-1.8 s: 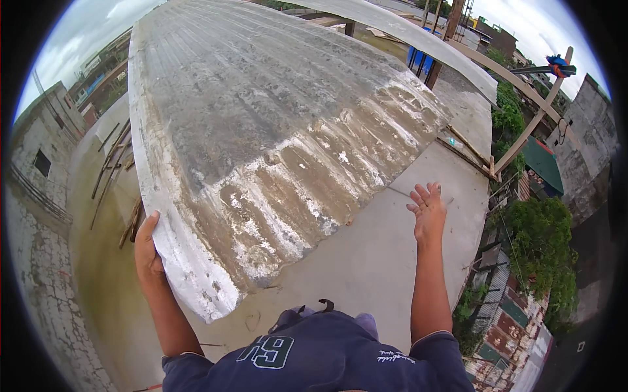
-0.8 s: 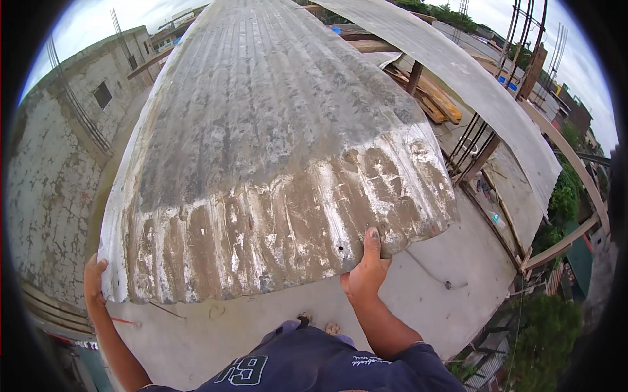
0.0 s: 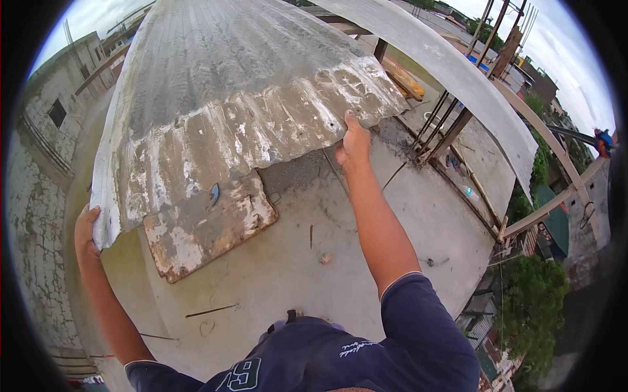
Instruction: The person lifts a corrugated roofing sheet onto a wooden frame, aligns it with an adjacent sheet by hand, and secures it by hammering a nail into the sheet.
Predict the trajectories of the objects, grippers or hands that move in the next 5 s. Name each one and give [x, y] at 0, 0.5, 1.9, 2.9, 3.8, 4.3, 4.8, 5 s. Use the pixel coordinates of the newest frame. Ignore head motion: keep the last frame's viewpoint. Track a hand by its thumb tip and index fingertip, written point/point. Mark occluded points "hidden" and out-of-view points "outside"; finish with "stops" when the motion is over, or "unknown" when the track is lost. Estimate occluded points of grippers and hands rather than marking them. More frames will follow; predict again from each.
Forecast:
cement-stained corrugated roofing sheet: [228, 69] [182, 86] [218, 90] [341, 52] [293, 45] [299, 52] [288, 59] [288, 59]
light gray corrugated roofing sheet: [442, 61] [442, 61] [442, 61] [442, 61] [442, 61] [477, 93] [467, 91] [467, 91]
left hand: [97, 204]/[102, 194] [105, 205]/[109, 196] [208, 202]/[213, 171] [374, 206]/[370, 154] [341, 137]/[340, 106] [357, 136]/[361, 106] [346, 137]/[359, 107] [357, 140]/[361, 108]
right hand: [348, 108]/[344, 105] [345, 114]/[340, 120] [373, 126]/[361, 144] [557, 238]/[553, 234] [544, 234]/[537, 230] [533, 245]/[525, 239] [538, 260]/[527, 252] [550, 259]/[537, 248]

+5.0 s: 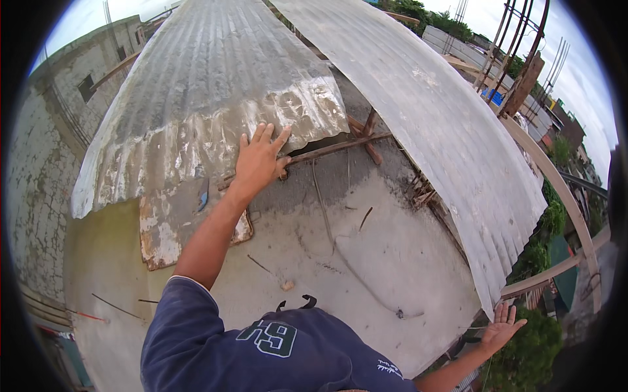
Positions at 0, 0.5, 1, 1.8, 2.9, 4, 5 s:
light gray corrugated roofing sheet: [417, 103] [417, 103] [420, 99] [423, 99] [421, 114] [404, 137] [399, 153]
left hand: [282, 156]/[287, 124] [301, 142]/[284, 104] [310, 148]/[314, 110] [320, 152]/[315, 113] [352, 75]/[344, 83] [365, 149]/[349, 171] [348, 174]/[340, 193]
right hand: [526, 320]/[514, 305] [524, 302]/[513, 290] [514, 285]/[508, 284] [509, 279]/[501, 274] [483, 330]/[470, 338] [492, 368]/[481, 371] [470, 358]/[467, 357]

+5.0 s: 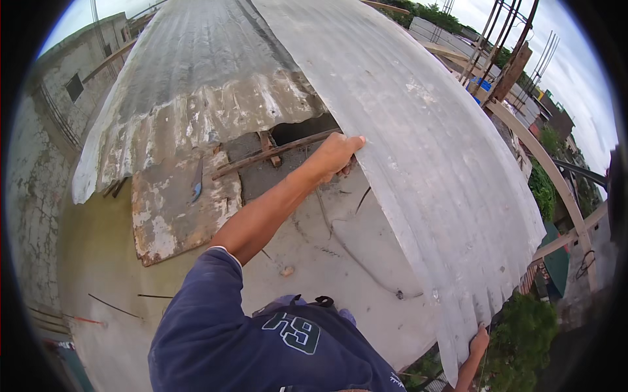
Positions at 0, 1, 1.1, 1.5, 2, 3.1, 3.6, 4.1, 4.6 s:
light gray corrugated roofing sheet: [402, 122] [403, 106] [392, 100] [375, 79] [377, 61] [360, 75] [385, 68] [429, 64] [440, 63]
left hand: [360, 139]/[353, 158] [338, 110]/[340, 130] [347, 136]/[355, 160] [366, 199]/[366, 213] [368, 137]/[384, 158] [297, 174]/[292, 170] [399, 134]/[378, 128] [381, 98]/[361, 98] [377, 95]/[354, 93]
right hand: [480, 323]/[477, 324] [496, 266]/[493, 265] [491, 250]/[490, 248] [455, 191]/[449, 187] [419, 130]/[425, 132] [413, 103]/[408, 105] [438, 111]/[426, 122] [484, 107]/[469, 112] [475, 102]/[470, 108]

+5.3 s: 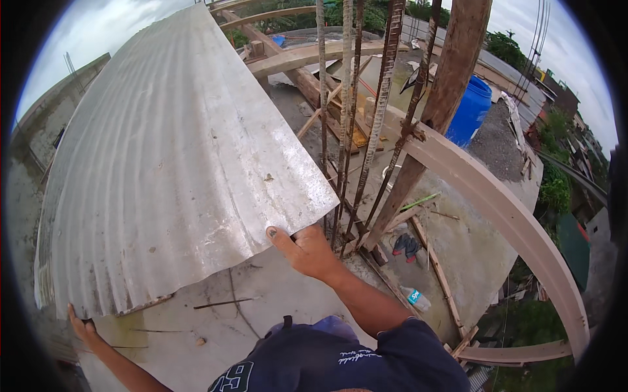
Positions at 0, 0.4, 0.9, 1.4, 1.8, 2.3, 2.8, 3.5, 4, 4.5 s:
light gray corrugated roofing sheet: [172, 152] [203, 141] [192, 143] [188, 142] [180, 145] [159, 129] [160, 133] [156, 139] [131, 146] [117, 159]
left hand: [71, 301]/[70, 298] [80, 305]/[86, 299] [88, 311]/[91, 304] [77, 286]/[82, 280] [90, 281]/[94, 275] [93, 256]/[96, 250] [139, 278]/[151, 252] [213, 215]/[191, 190] [151, 223]/[132, 198] [123, 241]/[114, 227]
right hand: [271, 224]/[274, 215] [352, 185]/[347, 190] [354, 181]/[346, 183] [318, 176]/[314, 171] [322, 161]/[315, 166] [318, 144]/[315, 157] [337, 140]/[335, 153] [281, 141]/[282, 143] [240, 189]/[236, 168] [235, 172]/[235, 156]

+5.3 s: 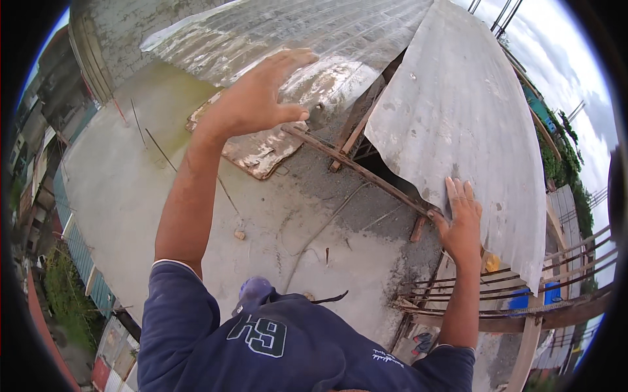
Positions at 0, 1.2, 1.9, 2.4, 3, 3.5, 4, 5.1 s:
light gray corrugated roofing sheet: [461, 108] [457, 75] [436, 64] [437, 69] [452, 95] [459, 98] [467, 85] [430, 67]
left hand: [306, 104]/[317, 59] [369, 124]/[375, 66] [288, 134]/[281, 120] [309, 125]/[320, 86] [295, 110]/[321, 95] [334, 138]/[357, 88] [316, 118]/[342, 100] [162, 64]/[190, 59]
right hand: [438, 211]/[452, 176] [450, 176]/[447, 139] [412, 182]/[407, 144] [425, 165]/[418, 124] [419, 179]/[414, 151] [416, 179]/[413, 148] [449, 177]/[443, 134] [435, 204]/[434, 179]

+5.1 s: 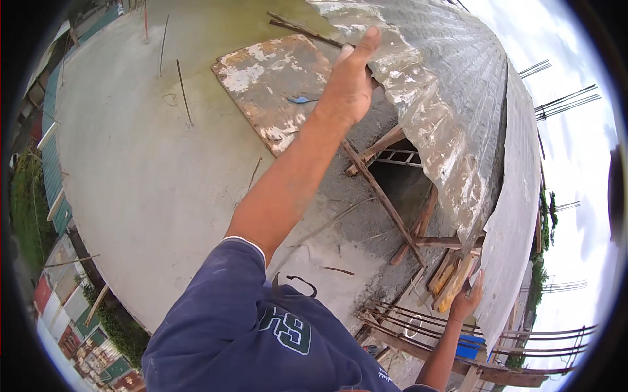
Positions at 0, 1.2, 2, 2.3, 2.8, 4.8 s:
cement-stained corrugated roofing sheet: [451, 88] [430, 97] [430, 68] stops
light gray corrugated roofing sheet: [518, 186] [516, 193] [508, 203] [500, 200] [495, 203] [495, 203]
left hand: [366, 26]/[362, 32] [384, 86]/[376, 71] [400, 150]/[391, 128] [467, 239]/[494, 216] [449, 213]/[470, 215] [463, 220]/[482, 213]
right hand: [470, 279]/[481, 265] [481, 273]/[493, 259] [471, 254]/[481, 235] [471, 255]/[480, 239] [472, 256]/[486, 243] [497, 243]/[497, 243]

